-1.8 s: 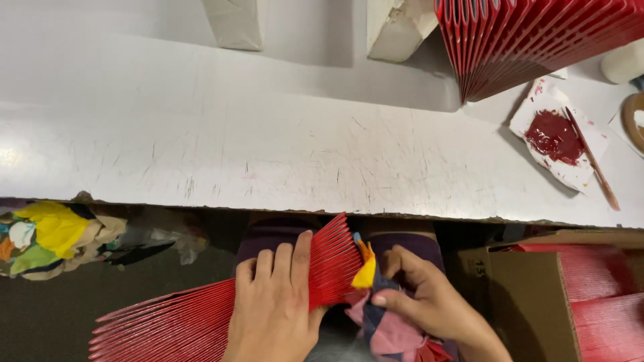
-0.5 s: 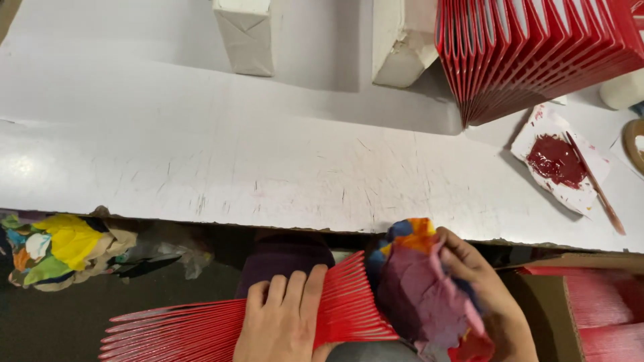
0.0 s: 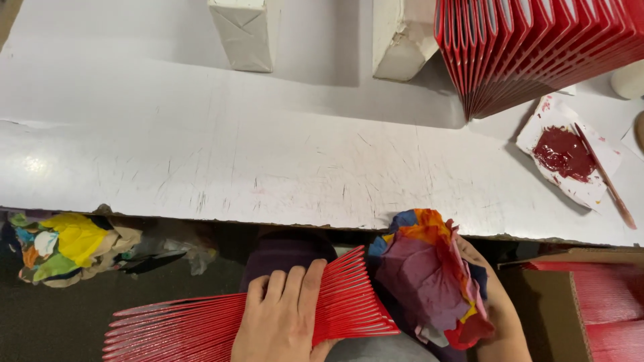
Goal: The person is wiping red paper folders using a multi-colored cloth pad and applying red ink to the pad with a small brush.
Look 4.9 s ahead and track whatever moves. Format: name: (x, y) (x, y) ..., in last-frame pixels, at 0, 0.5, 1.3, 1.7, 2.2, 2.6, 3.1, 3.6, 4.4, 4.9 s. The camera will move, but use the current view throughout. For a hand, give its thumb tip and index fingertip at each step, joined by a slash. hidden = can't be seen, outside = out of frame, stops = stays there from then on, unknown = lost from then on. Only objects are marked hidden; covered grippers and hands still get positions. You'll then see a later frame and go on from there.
stack of red paper folders: (240, 320) (245, 314) (271, 299) (268, 287) (253, 294) (243, 287) outside (228, 354) outside (186, 300)
multi-colored cloth pad: (428, 280) (402, 315) (422, 208) (314, 170) stops
left hand: (337, 342)/(314, 258) (338, 330)/(318, 250) (364, 293)/(358, 257) (366, 287)/(361, 264) (391, 185)/(403, 160) outside/(442, 355) outside/(64, 232) unknown
right hand: (450, 248)/(435, 242) (411, 273)/(406, 262) (483, 159)/(463, 160) unknown

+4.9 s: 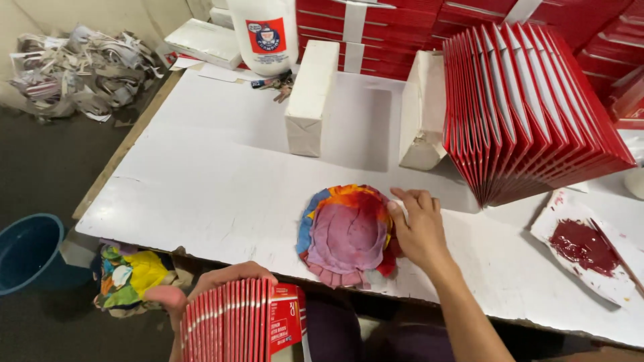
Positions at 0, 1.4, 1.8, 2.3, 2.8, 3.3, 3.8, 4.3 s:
stack of red paper folders: (241, 322) (303, 330) (328, 332) (351, 337) (363, 338) (372, 336) (380, 344) (378, 358)
multi-colored cloth pad: (348, 234) (347, 299) (378, 307) (402, 333) (426, 337) (432, 327) (444, 314) (425, 325)
left hand: (156, 291)/(271, 290) (258, 279)/(309, 274) (289, 287)/(340, 287) (325, 276)/(370, 299) (333, 281)/(380, 301) (336, 265)/(383, 306) (336, 280)/(383, 321) (347, 278)/(389, 287)
right hand: (388, 207)/(389, 193) (344, 284)/(342, 281) (377, 295)/(368, 291) (402, 317)/(397, 307) (409, 317)/(403, 307) (424, 312)/(411, 291) (446, 300)/(436, 291) (420, 314)/(412, 307)

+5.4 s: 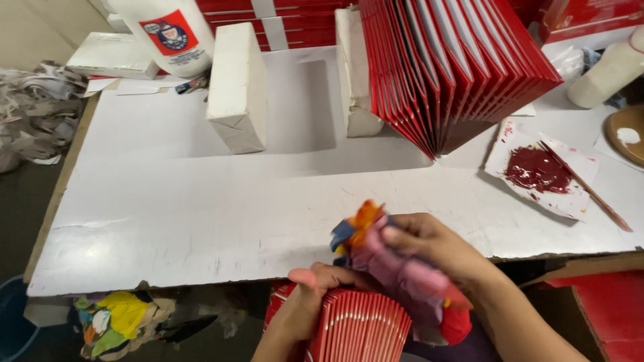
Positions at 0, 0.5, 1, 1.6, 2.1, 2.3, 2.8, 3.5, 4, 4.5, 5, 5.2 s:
stack of red paper folders: (354, 328) outside outside (246, 331) outside outside outside outside outside (268, 361) (263, 358) outside
multi-colored cloth pad: (401, 271) (367, 254) (381, 258) (390, 307) (360, 315) (368, 330) (409, 306) (378, 323) (415, 306) (399, 316) (439, 298) (391, 326)
left hand: (296, 271)/(369, 283) (102, 351)/(245, 308) outside/(203, 292) outside/(317, 273) (352, 356)/(322, 296) (345, 345)/(323, 285) (354, 351)/(331, 287) (356, 350)/(338, 295) (348, 344)/(337, 291) (352, 350)/(339, 295) (346, 344)/(335, 289) (350, 354)/(334, 290)
right hand: (383, 241)/(373, 247) (375, 218)/(368, 224) (391, 214)/(377, 219) (398, 265)/(393, 270) (357, 293)/(367, 285) (368, 306)/(382, 305) (403, 274)/(406, 275) (374, 290)/(387, 292) (413, 272)/(414, 266) (388, 274)/(390, 275) (439, 262)/(435, 260) (390, 285)/(396, 282)

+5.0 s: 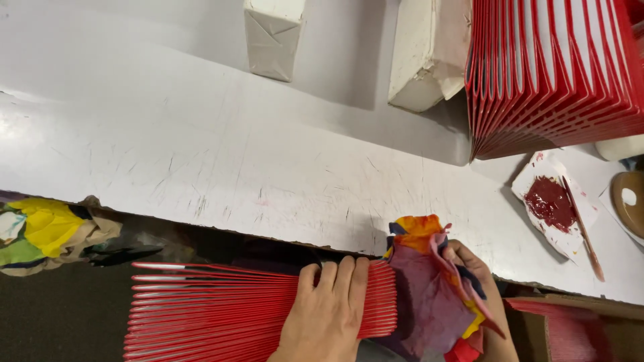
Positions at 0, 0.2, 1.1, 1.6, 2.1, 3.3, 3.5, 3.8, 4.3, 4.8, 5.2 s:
stack of red paper folders: (262, 310) (258, 316) (263, 305) (260, 311) (254, 320) (257, 319) (259, 320) (252, 324) (257, 320) (255, 311) (257, 313)
multi-colored cloth pad: (435, 287) (392, 304) (393, 323) (407, 319) (389, 316) (408, 309) (423, 297) (392, 313) (398, 317) (381, 308) (385, 314)
left hand: (354, 313)/(357, 257) (354, 324)/(355, 258) (346, 310)/(358, 248) (366, 330)/(357, 256) (343, 322)/(351, 259) (359, 330)/(359, 274) (355, 327)/(357, 271) (355, 330)/(353, 276) (358, 330)/(358, 276) (355, 321)/(356, 273) (352, 324)/(358, 270)
right hand: (447, 254)/(441, 251) (402, 265)/(406, 263) (390, 308)/(400, 280) (418, 296)/(410, 278) (386, 292)/(391, 280) (397, 278)/(393, 272) (435, 255)/(424, 245) (381, 265)/(392, 278) (397, 282)/(404, 290) (384, 296)/(397, 287) (388, 315)/(396, 299)

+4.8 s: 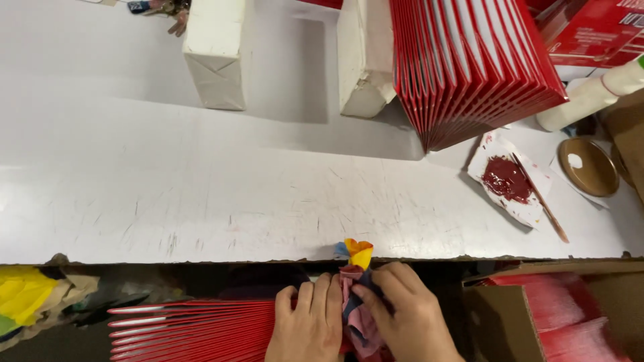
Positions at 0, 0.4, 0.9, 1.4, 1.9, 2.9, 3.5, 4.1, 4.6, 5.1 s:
stack of red paper folders: (240, 330) (242, 332) (245, 337) (238, 333) (244, 332) (239, 336) (242, 336) (249, 306) (250, 301) (239, 319)
multi-colored cloth pad: (360, 302) (363, 306) (392, 302) (375, 312) (392, 295) (364, 296) (380, 295) (388, 298) (385, 307) (383, 272)
left hand: (340, 320)/(333, 273) (338, 324)/(334, 270) (343, 337)/(337, 272) (329, 339)/(334, 271) (338, 338)/(332, 262) (335, 334)/(326, 265) (335, 331)/(330, 270) (335, 304)/(335, 262) (329, 293)/(328, 272) (353, 333)/(327, 258)
right hand: (361, 289)/(371, 279) (367, 307)/(371, 290) (389, 265)/(394, 263) (374, 281)/(383, 287) (387, 253)/(391, 254) (348, 259)/(355, 258) (358, 265)/(360, 262) (361, 274)/(358, 265) (361, 289)/(359, 273) (385, 249)/(377, 242)

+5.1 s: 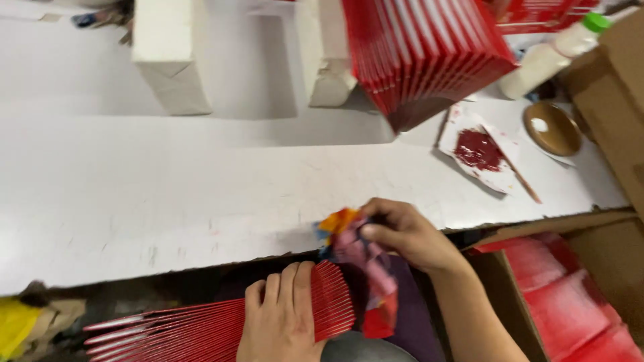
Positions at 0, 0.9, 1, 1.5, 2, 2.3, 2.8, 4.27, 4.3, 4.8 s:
stack of red paper folders: (221, 330) (223, 335) (223, 335) (220, 338) (213, 336) (196, 326) (152, 349) (177, 358) (180, 356) (180, 341)
multi-colored cloth pad: (360, 263) (367, 269) (346, 286) (368, 288) (368, 298) (362, 296) (333, 260) (280, 271) (266, 272) (249, 274)
left hand: (339, 327)/(304, 257) (325, 329)/(306, 256) (320, 328)/(305, 257) (319, 321)/(295, 253) (316, 322)/(290, 250) (299, 338)/(261, 251) outside/(169, 290) outside/(183, 304) outside/(183, 302) outside/(190, 286)
right hand: (360, 241)/(352, 235) (377, 240)/(375, 227) (356, 248)/(361, 238) (368, 251)/(368, 249) (366, 280)/(365, 272) (368, 264)/(357, 262) (356, 244)/(346, 241) (281, 240)/(277, 236) (270, 242)/(265, 238) (234, 224)/(222, 239)

